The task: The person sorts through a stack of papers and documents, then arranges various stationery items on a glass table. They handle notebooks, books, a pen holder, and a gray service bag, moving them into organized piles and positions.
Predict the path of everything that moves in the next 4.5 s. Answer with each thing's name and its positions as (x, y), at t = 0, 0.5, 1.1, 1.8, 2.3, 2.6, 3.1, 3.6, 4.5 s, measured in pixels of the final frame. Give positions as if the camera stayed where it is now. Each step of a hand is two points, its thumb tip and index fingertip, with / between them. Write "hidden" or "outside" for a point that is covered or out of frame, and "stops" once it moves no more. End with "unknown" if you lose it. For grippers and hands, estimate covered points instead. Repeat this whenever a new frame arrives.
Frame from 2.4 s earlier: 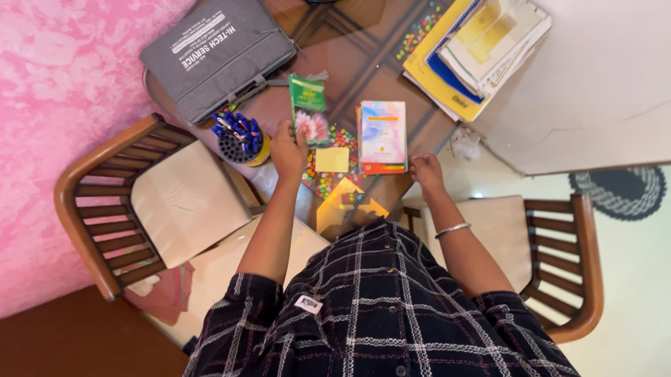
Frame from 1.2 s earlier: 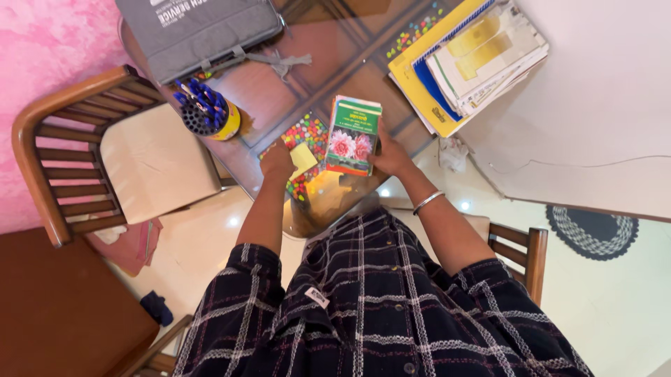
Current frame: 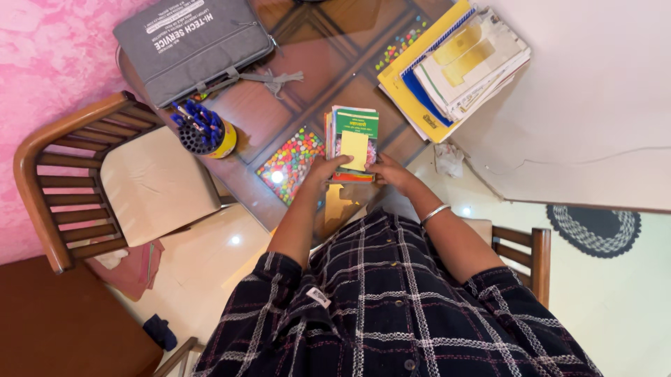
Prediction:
green book with pink flowers: (355, 136) (387, 123) (461, 81) (468, 82) (460, 61) stops
yellow sticky note pad: (354, 151) (372, 140) (446, 90) (458, 87) (456, 62) stops
stack of small books with pink and orange cover: (351, 150) (379, 136) (446, 98) (454, 98) (451, 76) stops
yellow pen holder with blue pens: (208, 133) (208, 133) (208, 133) (208, 133) (212, 141) (204, 127) (228, 132) (268, 140) (268, 140)
left hand: (348, 158)/(339, 159) (361, 149)/(355, 131) (433, 99)/(421, 86) (369, 100)/(364, 96) (247, 153)/(206, 166) (230, 146)/(178, 129) (260, 150)/(216, 130) (290, 173)/(289, 161) (242, 156)/(244, 151)
right hand: (367, 166)/(369, 158) (406, 138)/(400, 127) (471, 103)/(463, 110) (484, 98)/(509, 79) (373, 117)/(370, 110) (358, 137)/(356, 130) (365, 157)/(363, 151) (356, 165)/(353, 161) (325, 171)/(323, 164)

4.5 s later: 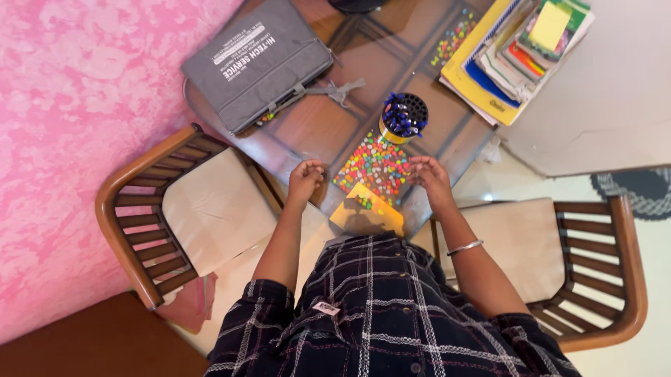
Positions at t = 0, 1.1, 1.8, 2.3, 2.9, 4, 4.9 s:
gray Hi-Tech Service bag: (258, 65) (269, 73) (299, 107) (320, 106) (373, 115) (391, 90) (391, 90)
black computer monitor: (358, 5) (358, 5) (358, 5) (358, 5) (358, 5) outside (313, 8)
left hand: (319, 166)/(320, 161) (256, 132)/(253, 147) (273, 125)/(254, 99) (293, 119)/(282, 93) (348, 142)/(340, 117) outside (311, 86)/(298, 79)
right hand: (418, 166)/(413, 160) (398, 181)/(395, 174) (388, 184)/(386, 178) (411, 192)/(418, 182) (423, 182)/(436, 172) (402, 149)/(397, 142) (392, 145)/(384, 139)

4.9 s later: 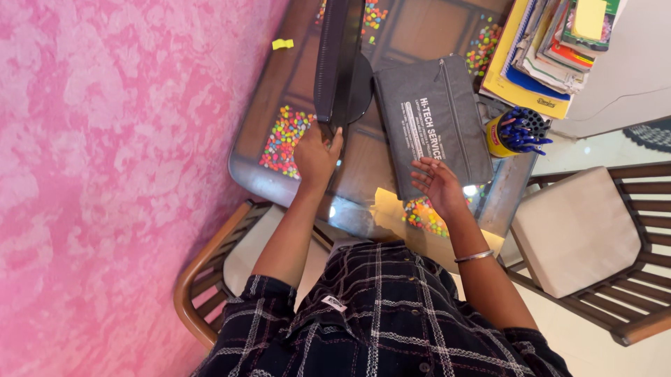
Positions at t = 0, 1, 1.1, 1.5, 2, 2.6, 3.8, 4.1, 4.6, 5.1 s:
green book with pink flowers: (590, 21) (590, 21) (590, 21) (590, 21) (590, 21) (590, 21) (573, 61) (538, 55) (483, 38) (475, 34)
yellow sticky note pad: (589, 18) (589, 18) (589, 18) (589, 18) (589, 18) (589, 18) (552, 78) (517, 74) (464, 51) (458, 49)
stack of small books with pink and orange cover: (576, 49) (576, 49) (576, 49) (576, 49) (576, 49) (576, 49) (586, 81) (564, 76) (523, 46) (513, 45)
stack of large notebooks and papers: (543, 60) (543, 60) (543, 60) (543, 60) (543, 60) (543, 60) (525, 94) (504, 91) (464, 75) (459, 72)
black computer monitor: (341, 61) (345, 101) (342, 101) (347, 133) (376, 140) stops
left hand: (340, 131)/(324, 127) (334, 135)/(300, 128) (335, 137)/(301, 130) (348, 182)/(315, 171) (387, 221)/(384, 221) (468, 149)/(465, 142) (496, 132)/(445, 114) (488, 131)/(436, 137) (487, 111)/(429, 126) (492, 129)/(446, 106)
right hand: (435, 165)/(424, 160) (481, 165)/(465, 163) (486, 163)/(470, 159) (492, 173)/(478, 169) (506, 168)/(490, 166) (573, 111)/(554, 107) (533, 119)/(536, 107) (514, 104)/(513, 83) (497, 83)/(501, 40) (515, 96)/(508, 62)

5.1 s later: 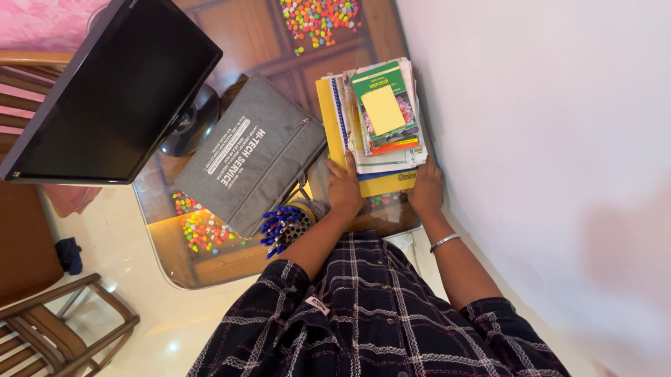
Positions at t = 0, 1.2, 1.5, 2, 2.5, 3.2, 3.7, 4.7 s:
green book with pink flowers: (384, 103) (374, 13) outside outside stops
yellow sticky note pad: (383, 109) (374, 28) (371, 5) outside stops
stack of small books with pink and orange cover: (393, 140) (387, 49) (386, 20) outside stops
stack of large notebooks and papers: (372, 130) (366, 63) (365, 46) (367, 5) stops
yellow pen holder with blue pens: (288, 225) (288, 225) (288, 225) (288, 225) (288, 225) (318, 207) (320, 198) (334, 152)
gray Hi-Tech Service bag: (252, 155) (252, 155) (252, 155) (252, 155) (284, 151) (266, 143) (273, 136) (261, 136)
left hand: (366, 202)/(346, 150) (362, 141)/(337, 86) (355, 118)/(332, 59) (345, 90)/(318, 47) (245, 193)/(228, 195) (275, 194)/(276, 203) (280, 187)/(277, 191) (267, 171)/(266, 185)
right hand: (407, 190)/(423, 158) (378, 163)/(398, 135) (380, 179)/(392, 138) (380, 155)/(391, 121) (354, 132)/(360, 112) (332, 190)/(355, 156) (324, 212)/(355, 173) (303, 209)/(332, 192)

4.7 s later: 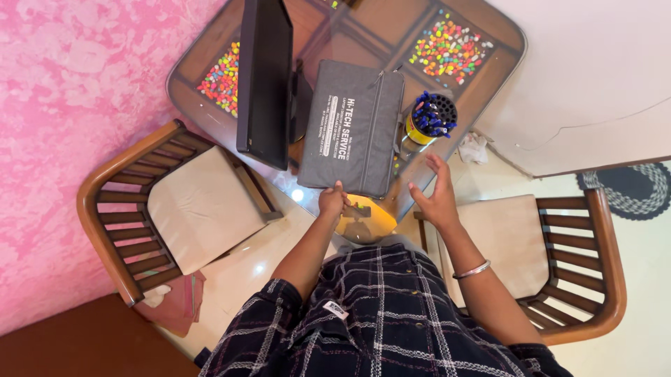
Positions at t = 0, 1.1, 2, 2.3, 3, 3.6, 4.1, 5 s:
gray Hi-Tech Service bag: (352, 128) (362, 63) (362, 63) (362, 63) (362, 63) (362, 63) (362, 63) (351, 164)
black computer monitor: (266, 79) (320, 57) outside outside outside (481, 63) stops
left hand: (340, 181)/(345, 194) (334, 160)/(304, 141) (262, 49)/(246, 34) outside outside (370, 61)/(370, 9) (290, 143)/(288, 134) (316, 196)/(312, 193)
right hand: (410, 186)/(432, 155) (355, 19)/outside outside (520, 3)/outside (536, 83)/(589, 60) (506, 117)/(533, 103) (391, 191)/(389, 187) (370, 211)/(390, 193)

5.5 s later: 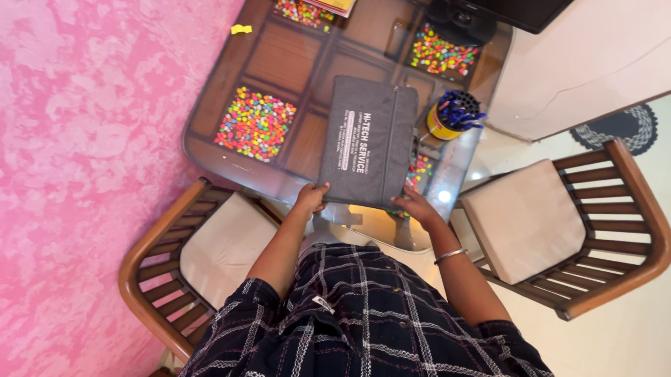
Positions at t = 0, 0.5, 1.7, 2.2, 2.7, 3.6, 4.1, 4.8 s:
yellow pen holder with blue pens: (454, 115) (454, 115) (454, 115) (454, 115) (454, 115) (399, 126) (367, 127) (357, 109)
gray Hi-Tech Service bag: (369, 142) (344, 165) (239, 94) (230, 72) stops
left hand: (330, 183)/(327, 189) (323, 208)/(314, 207) (272, 177)/(240, 174) (285, 176)/(268, 176) (320, 185)/(308, 179) (390, 163)/(376, 131) (363, 155)/(349, 125) (326, 147)/(303, 131)
right hand: (393, 198)/(401, 183) (393, 208)/(406, 195) (314, 174)/(317, 151) (315, 156)/(319, 133) (313, 165)/(304, 161) (430, 133)/(421, 129) (399, 137)/(392, 132) (393, 131)/(395, 122)

